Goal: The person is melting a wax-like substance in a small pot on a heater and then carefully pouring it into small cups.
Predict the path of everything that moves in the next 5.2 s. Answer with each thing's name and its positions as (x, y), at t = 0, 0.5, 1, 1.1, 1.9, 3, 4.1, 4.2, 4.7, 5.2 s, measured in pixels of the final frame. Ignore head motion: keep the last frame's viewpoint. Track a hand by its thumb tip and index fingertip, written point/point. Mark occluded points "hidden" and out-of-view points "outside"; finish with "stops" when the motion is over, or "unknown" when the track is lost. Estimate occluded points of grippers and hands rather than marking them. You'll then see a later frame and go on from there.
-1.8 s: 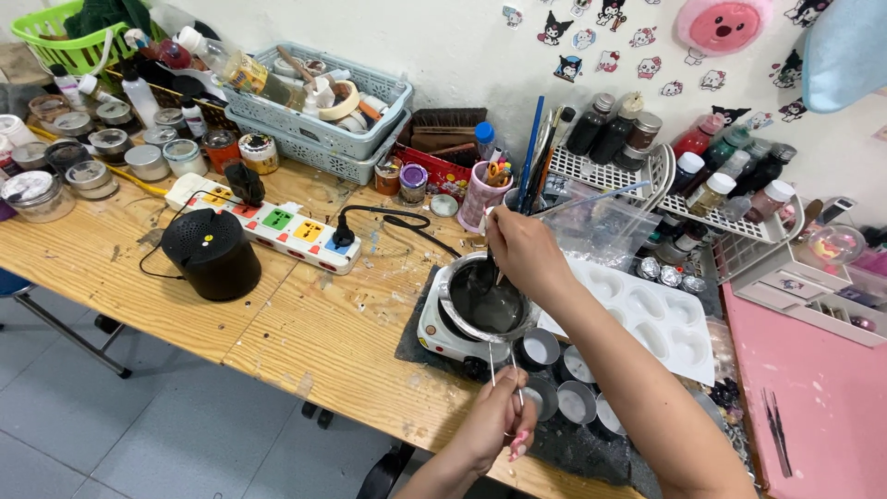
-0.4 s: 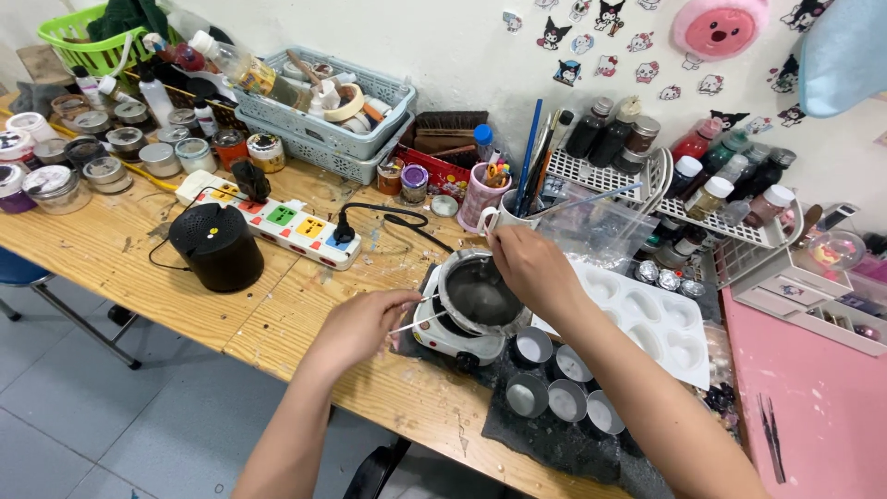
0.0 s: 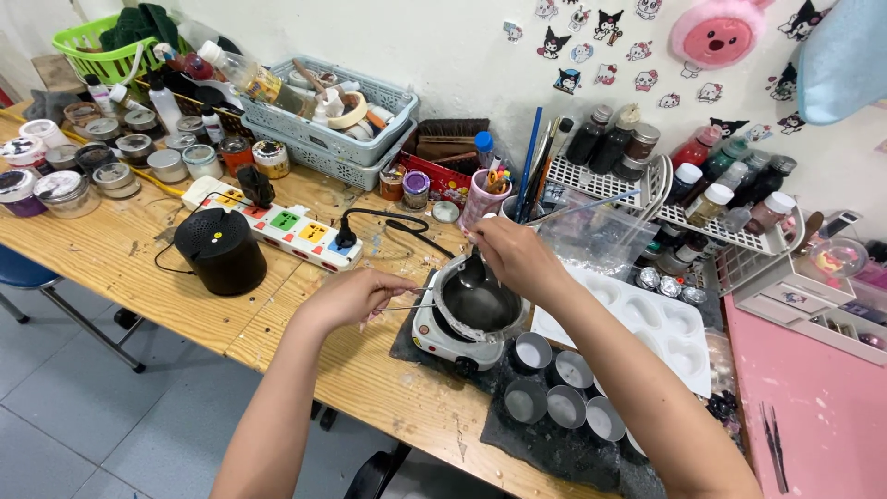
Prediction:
metal spoon: (474, 261) (461, 288) (489, 262) (482, 261) (476, 286) (472, 282) (471, 277) (465, 280) (460, 299) (510, 301)
left hand: (383, 293)/(415, 288) (393, 281)/(416, 279) (399, 275)/(417, 271) (399, 276)/(418, 273) (396, 273)/(418, 272) (400, 276)/(418, 274) (398, 276)/(416, 276) (397, 277)/(416, 275) (403, 278)/(416, 278) (406, 301)/(412, 301)
right hand: (473, 241)/(477, 235) (468, 281)/(465, 274) (491, 243)/(496, 239) (481, 241)/(485, 235) (491, 275)/(479, 271) (473, 260)/(467, 255) (488, 276)/(480, 267) (478, 274)/(467, 262) (473, 303)/(461, 297) (527, 285)/(521, 278)

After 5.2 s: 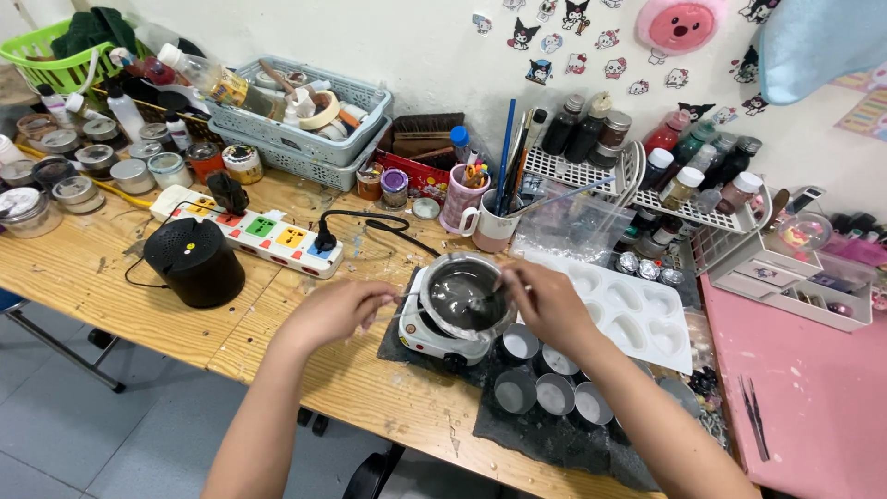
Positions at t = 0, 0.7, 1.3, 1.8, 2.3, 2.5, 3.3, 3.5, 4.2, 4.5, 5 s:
small metal melting pot with wire handle: (466, 297) (453, 293) (450, 290) (442, 293) (450, 297) (452, 297) (455, 299) stops
metal spoon: (492, 294) (494, 280) (483, 277) (482, 274) (444, 272) (446, 275) (465, 273) (473, 275) (480, 299) (482, 293) (467, 320)
left hand: (389, 300)/(395, 300) (432, 367)/(440, 375) (484, 355)/(496, 368) (506, 344)/(517, 356) (527, 317)/(537, 338) (524, 314)/(547, 343) (524, 314)/(550, 342) (524, 314)/(551, 341) (524, 318)/(552, 337) (529, 318)/(553, 331) (534, 336)/(539, 320)
right hand: (508, 277)/(502, 270) (529, 282)/(523, 280) (506, 289)/(504, 278) (500, 278)/(492, 269) (458, 278)/(449, 272) (483, 275)/(458, 272) (510, 292)/(478, 278) (519, 301)/(485, 284) (512, 311)/(490, 295) (520, 317)/(494, 295) (487, 335)/(482, 320)

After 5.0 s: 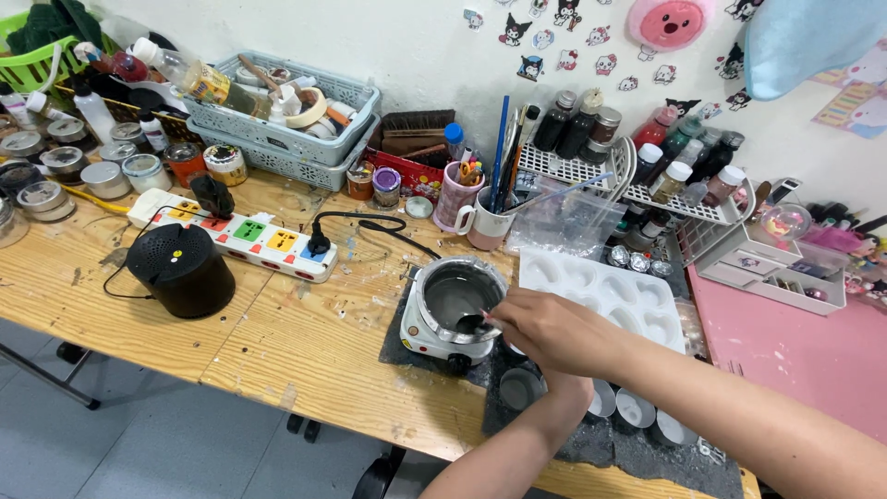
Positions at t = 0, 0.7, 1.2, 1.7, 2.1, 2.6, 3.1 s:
metal spoon: (480, 322) (481, 301) (489, 303) (489, 302) (478, 310) (495, 307) (507, 308)
left hand: (536, 331)/(539, 315) (528, 321)/(548, 343) (488, 351)/(499, 367) (435, 361)/(447, 352) (430, 366)/(421, 339) (425, 365)/(419, 336) (420, 359)/(412, 331)
right hand: (500, 336)/(494, 321) (506, 323)/(494, 310) (509, 322)/(502, 305) (502, 313)/(502, 302) (495, 316)/(490, 305) (515, 306)/(510, 286) (531, 320)/(533, 289)

